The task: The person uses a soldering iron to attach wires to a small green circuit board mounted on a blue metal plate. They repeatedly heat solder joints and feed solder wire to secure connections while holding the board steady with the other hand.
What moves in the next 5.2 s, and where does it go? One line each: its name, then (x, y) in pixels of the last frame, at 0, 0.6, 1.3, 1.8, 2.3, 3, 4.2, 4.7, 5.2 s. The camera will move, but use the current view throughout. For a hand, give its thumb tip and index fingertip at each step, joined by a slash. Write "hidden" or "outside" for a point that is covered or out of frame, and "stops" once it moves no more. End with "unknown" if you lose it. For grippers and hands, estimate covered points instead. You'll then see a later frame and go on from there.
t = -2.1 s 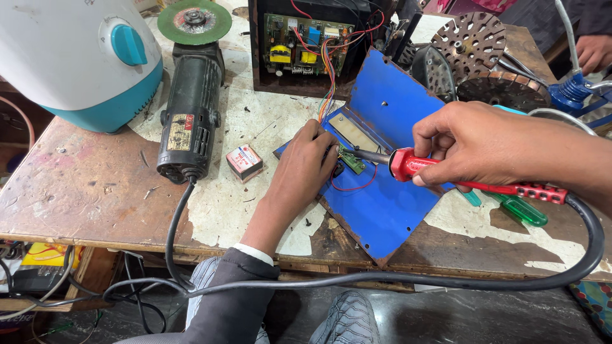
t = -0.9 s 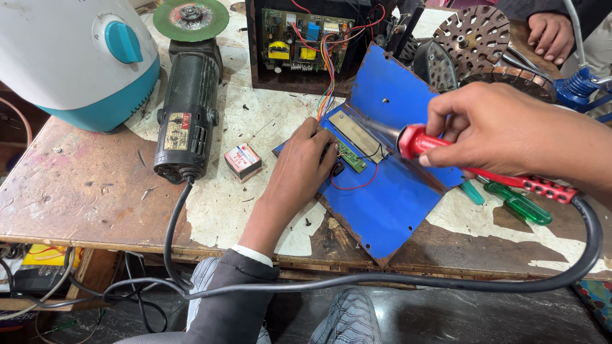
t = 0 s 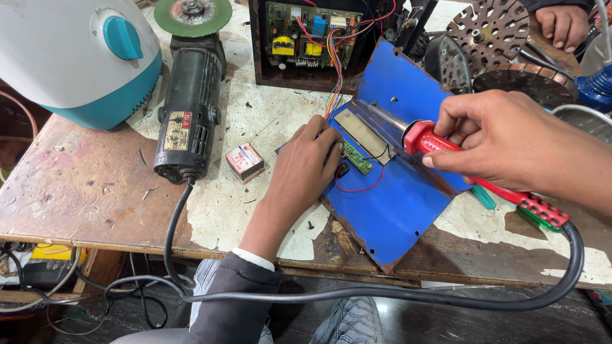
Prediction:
red-handled soldering iron: (436, 145) (430, 128) (452, 172) (449, 179) (439, 176) (437, 176) (429, 174) (423, 176) (423, 174)
left hand: (339, 145)/(334, 140) (332, 141)/(329, 136) (329, 133)/(327, 132) (332, 135)/(329, 133) (333, 145)/(330, 136) (331, 138)/(328, 136) stops
right hand: (426, 160)/(449, 148) (410, 140)/(422, 122) (445, 188)/(454, 173) (447, 196)/(457, 181) (432, 189)/(449, 181) (428, 185)/(448, 182) (417, 167)/(446, 189) (410, 168)/(438, 187) (414, 167)/(441, 203)

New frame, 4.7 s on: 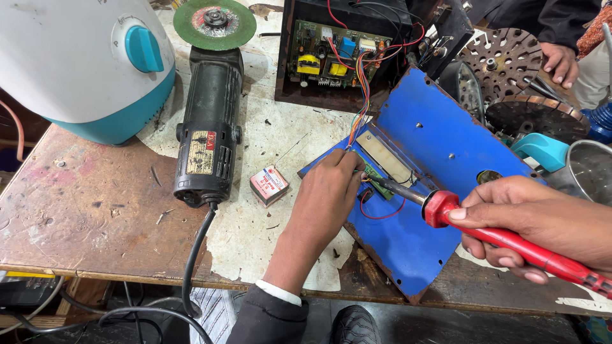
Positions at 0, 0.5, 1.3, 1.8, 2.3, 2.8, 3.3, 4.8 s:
red-handled soldering iron: (459, 215) (460, 214) (466, 207) (470, 192) (483, 205) (493, 208) (480, 211) (473, 202)
left hand: (360, 173)/(357, 169) (361, 174)/(356, 170) (361, 174)/(359, 168) (362, 171)/(360, 165) (357, 166)/(352, 163) (339, 162)/(334, 157) (335, 163)/(330, 157) (335, 159)/(329, 158)
right hand: (447, 207)/(474, 226) (451, 206)/(480, 246) (461, 198)/(481, 217) (466, 202)/(467, 202) (476, 225)/(490, 209) (483, 223)/(510, 223) (466, 223)/(503, 224) (467, 220)/(490, 205)

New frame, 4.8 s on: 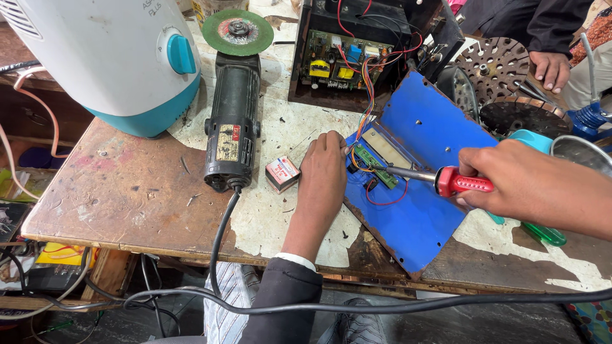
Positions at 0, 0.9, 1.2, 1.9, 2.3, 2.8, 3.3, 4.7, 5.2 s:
red-handled soldering iron: (464, 183) (468, 167) (468, 167) (469, 167) (469, 168) (468, 167) (468, 167) (431, 109) (404, 112)
right hand: (459, 198)/(479, 186) (489, 176)/(462, 167) (484, 176)/(461, 166) (479, 180)/(475, 164) (480, 178)/(471, 165) (482, 179)/(469, 163) (482, 180)/(468, 163) (416, 130)/(431, 117) (394, 125)/(407, 112)

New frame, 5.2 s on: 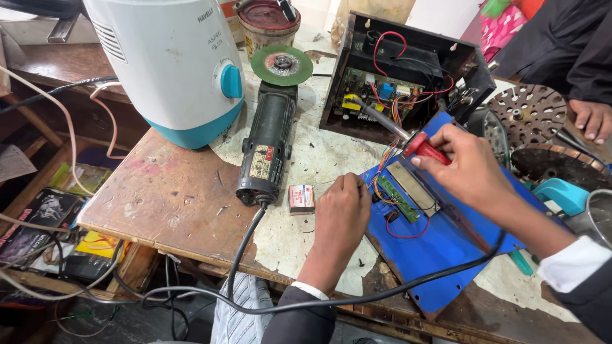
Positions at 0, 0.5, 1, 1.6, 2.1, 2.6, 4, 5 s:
red-handled soldering iron: (427, 151) (417, 150) (447, 158) (506, 232) (499, 232) (497, 232) (496, 229) (494, 227)
left hand: (365, 187)/(358, 187) (367, 190)/(358, 191) (370, 187)/(361, 188) (370, 184)/(365, 181) (371, 184)/(365, 183) (373, 186)/(368, 185) (379, 187)/(373, 186) (381, 190)/(374, 188)
right hand: (416, 162)/(430, 150) (405, 161)/(416, 149) (440, 170)/(452, 161) (510, 247)/(518, 235) (495, 246)/(504, 235) (498, 248)/(508, 236) (494, 244)/(504, 233) (491, 239)/(505, 232)

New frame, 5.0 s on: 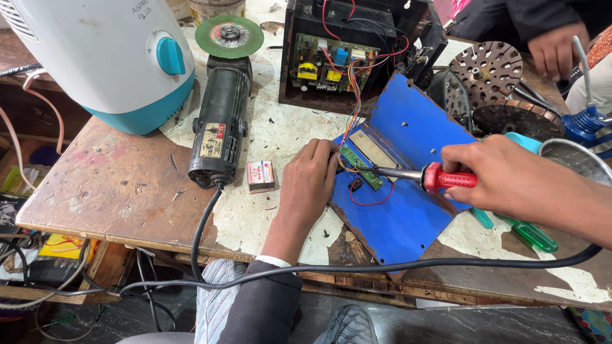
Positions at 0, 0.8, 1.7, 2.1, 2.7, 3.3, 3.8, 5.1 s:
left hand: (338, 154)/(332, 153) (335, 153)/(331, 152) (335, 151)/(331, 151) (337, 151)/(332, 152) (337, 151)/(331, 152) (336, 153)/(332, 152) (339, 154)/(333, 153) (349, 169)/(345, 164)
right hand: (445, 190)/(458, 182) (449, 188)/(460, 182) (442, 186)/(457, 178) (447, 187)/(459, 180) (448, 188)/(458, 181) (454, 191)/(460, 183) (454, 189)/(462, 177) (455, 192)/(441, 169)

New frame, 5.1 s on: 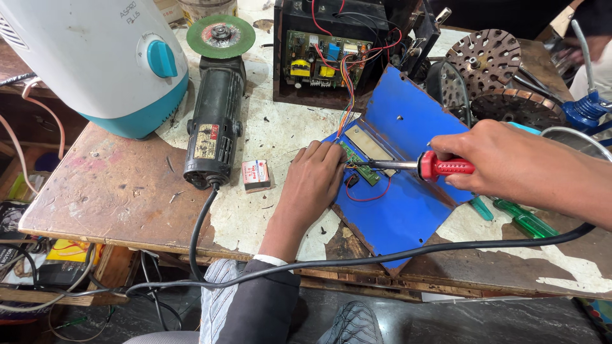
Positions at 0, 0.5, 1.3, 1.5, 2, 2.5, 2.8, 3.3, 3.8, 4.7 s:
red-handled soldering iron: (444, 166) (444, 166) (441, 167) (443, 165) (451, 156) (406, 111) (403, 110) (393, 116) (373, 118) (376, 113)
left hand: (343, 165)/(339, 160) (342, 165)/(339, 160) (340, 160)/(336, 157) (340, 161)/(334, 158) (331, 154)/(327, 152) stops
right hand: (449, 184)/(435, 162) (450, 183)/(437, 159) (446, 183)/(436, 161) (449, 183)/(438, 163) (452, 171)/(453, 153) (398, 119)/(415, 110) (394, 127)/(407, 115) (384, 128)/(397, 121) (366, 130)/(379, 118) (372, 124)/(381, 110)

